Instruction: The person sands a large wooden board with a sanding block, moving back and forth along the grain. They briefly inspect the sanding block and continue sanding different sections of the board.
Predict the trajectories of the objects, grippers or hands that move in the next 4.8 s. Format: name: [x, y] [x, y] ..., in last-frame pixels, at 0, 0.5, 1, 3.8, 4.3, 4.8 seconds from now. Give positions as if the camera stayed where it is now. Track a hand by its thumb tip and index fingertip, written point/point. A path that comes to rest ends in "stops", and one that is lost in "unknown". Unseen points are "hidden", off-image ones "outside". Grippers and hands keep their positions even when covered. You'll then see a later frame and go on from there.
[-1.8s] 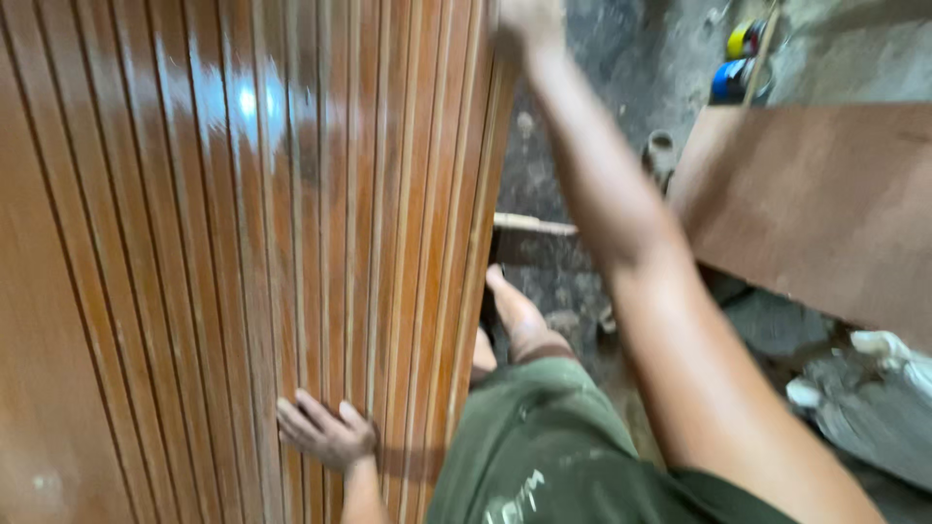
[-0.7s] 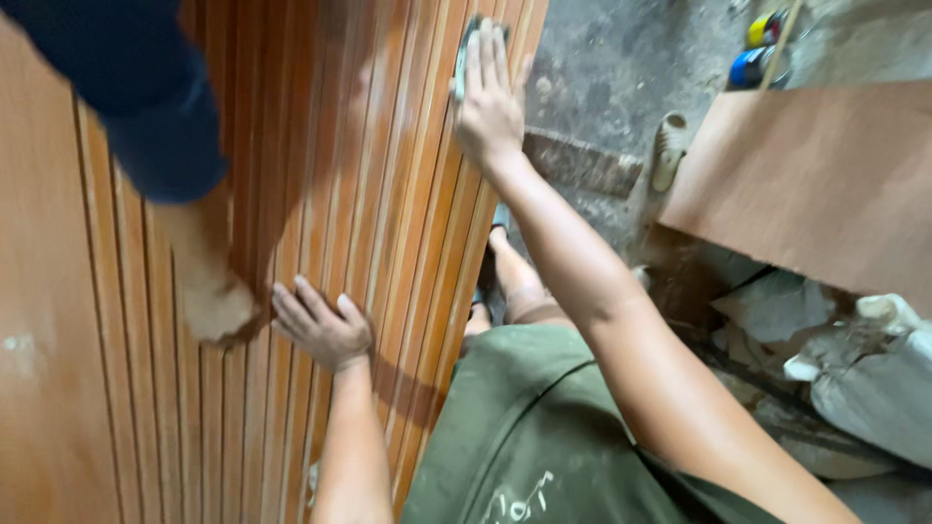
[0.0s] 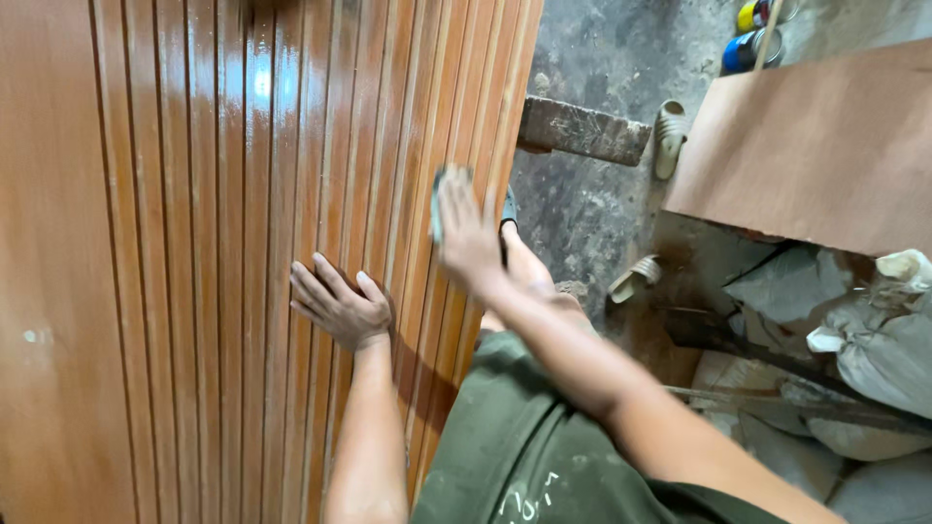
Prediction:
green sanding block: [449, 204] [444, 238] [439, 191] hidden hidden hidden
left hand: [360, 274]/[312, 255] [359, 271]/[313, 253] [359, 274]/[313, 257] [356, 293]/[311, 275] stops
right hand: [443, 206]/[451, 164] [440, 246]/[444, 204] [431, 201]/[440, 156] unknown

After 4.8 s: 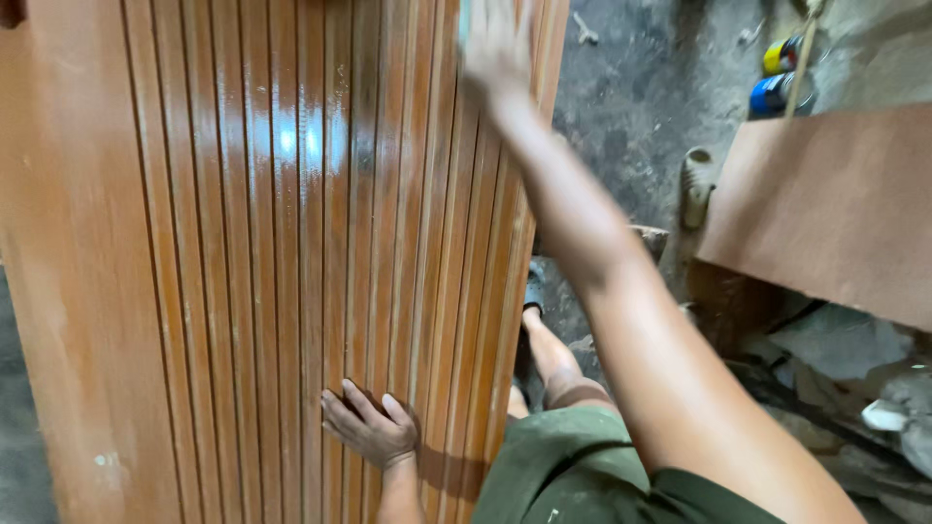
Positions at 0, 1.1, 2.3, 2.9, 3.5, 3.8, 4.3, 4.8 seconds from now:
green sanding block: hidden [467, 283] [461, 373] [476, 295] [475, 326] [470, 408] [482, 381] [489, 355]
left hand: [382, 395]/[343, 382] [386, 375]/[342, 367] [383, 372]/[339, 364] [384, 370]/[342, 361] [407, 372]/[393, 341] [403, 383]/[360, 364] stops

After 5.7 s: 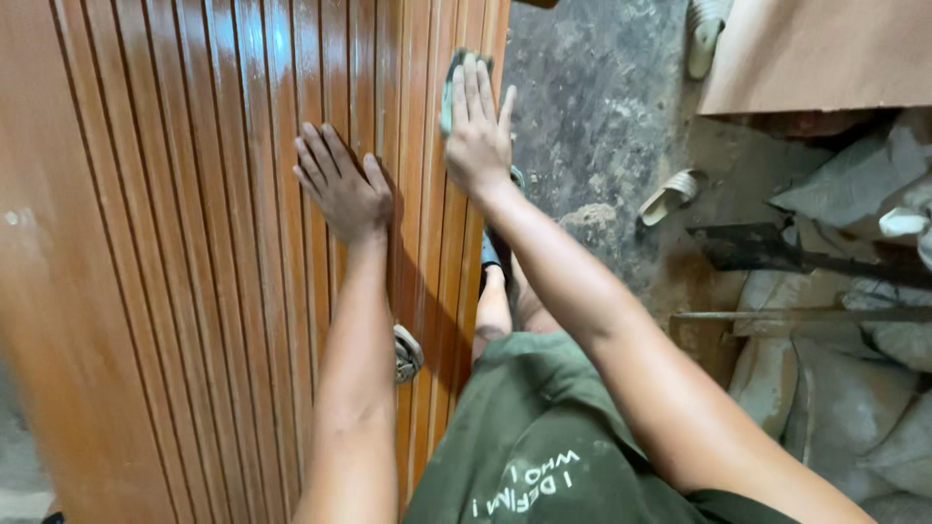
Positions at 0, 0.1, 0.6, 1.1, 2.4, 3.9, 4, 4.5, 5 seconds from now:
green sanding block: [463, 92] [457, 182] [455, 149] [455, 174] [455, 253] [481, 162] [480, 206] [468, 295] [464, 312]
left hand: [366, 154]/[320, 123] [368, 156]/[322, 124] [387, 264]/[346, 236] [391, 255]/[350, 229] [389, 255]/[349, 226] [386, 255]/[348, 228] [387, 254]/[348, 227] [387, 252]/[347, 225] [395, 326]/[356, 302]
right hand: [454, 132]/[464, 83] [448, 203]/[458, 156] [440, 179]/[456, 137] [439, 205]/[455, 166] [441, 277]/[455, 237] [475, 189]/[486, 149] [467, 221]/[481, 182] [454, 311]/[469, 279] [451, 332]/[466, 296]

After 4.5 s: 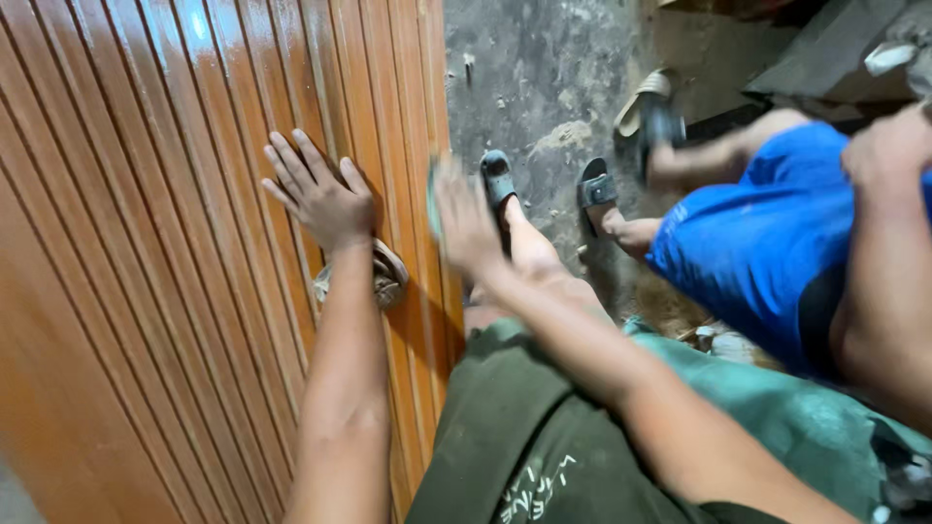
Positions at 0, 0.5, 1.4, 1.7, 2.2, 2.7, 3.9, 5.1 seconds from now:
green sanding block: [443, 195] [442, 218] [435, 183] [452, 307] [458, 306] [440, 303] [440, 205] [427, 313]
left hand: [344, 159]/[291, 130] [370, 248]/[321, 224] [365, 239]/[319, 216] [364, 239]/[321, 218] [368, 241]/[323, 216] stops
right hand: [431, 218]/[440, 174] [432, 243]/[441, 198] [423, 216]/[434, 177] [444, 313]/[449, 276] [447, 314]/[445, 275] [439, 310]/[430, 274] [435, 238]/[441, 199] [433, 320]/[417, 287]

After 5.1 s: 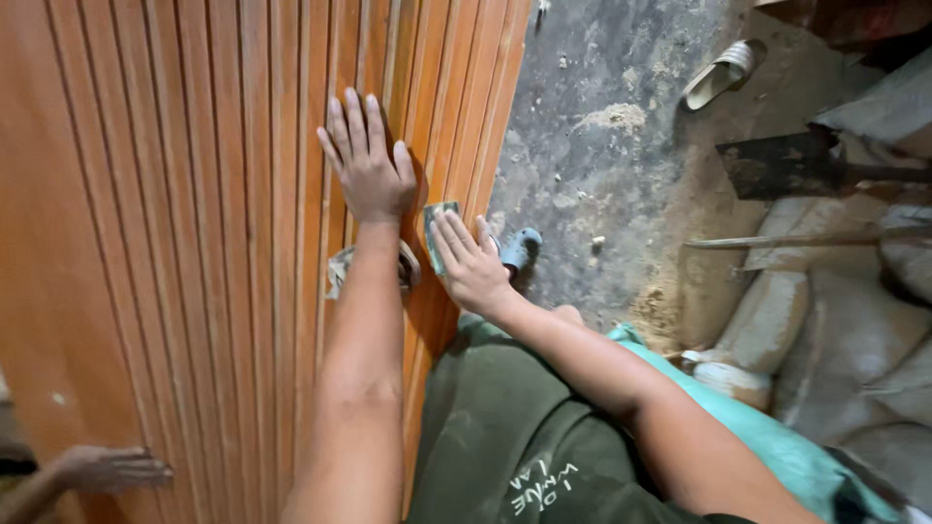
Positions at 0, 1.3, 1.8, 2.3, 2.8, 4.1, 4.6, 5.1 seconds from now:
green sanding block: [441, 236] [445, 180] [456, 177] [448, 145] [446, 150] [438, 72] [435, 69] [449, 92]
left hand: [399, 144]/[367, 97] [395, 127]/[373, 83] [398, 124]/[372, 83] outside/[876, 469] unknown
right hand: [445, 245]/[439, 205] [441, 191]/[442, 144] [444, 200]/[450, 153] [439, 179]/[439, 125] [434, 187]/[440, 135] [431, 122]/[436, 58] [436, 113]/[436, 52] [449, 134]/[449, 74]

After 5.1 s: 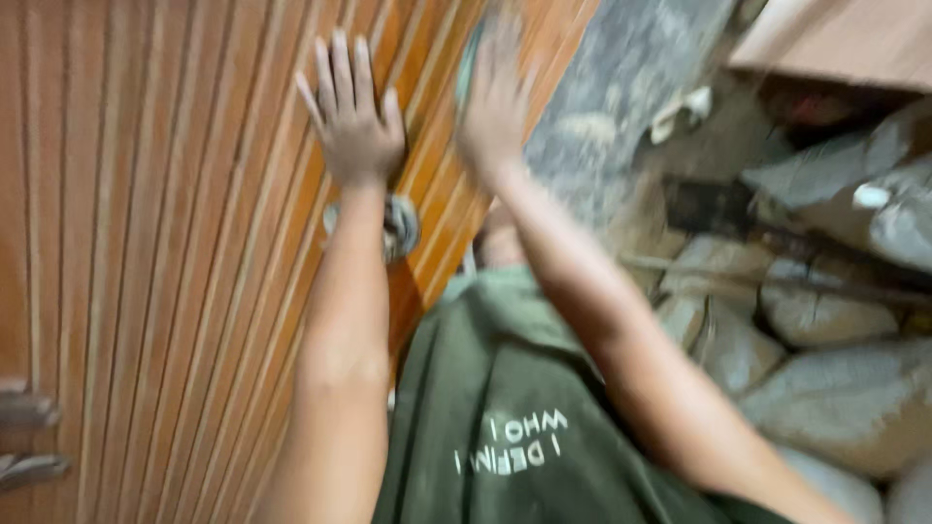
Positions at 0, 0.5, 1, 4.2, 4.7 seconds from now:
green sanding block: [481, 61] [453, 136] [448, 156] hidden [474, 16]
left hand: [388, 93]/[356, 40] [389, 94]/[356, 39] [388, 92]/[355, 39] [382, 102]/[359, 56] [383, 107]/[360, 59]
right hand: [468, 104]/[487, 44] [449, 160]/[459, 103] [450, 180]/[449, 129] outside [458, 71]/[476, 17]

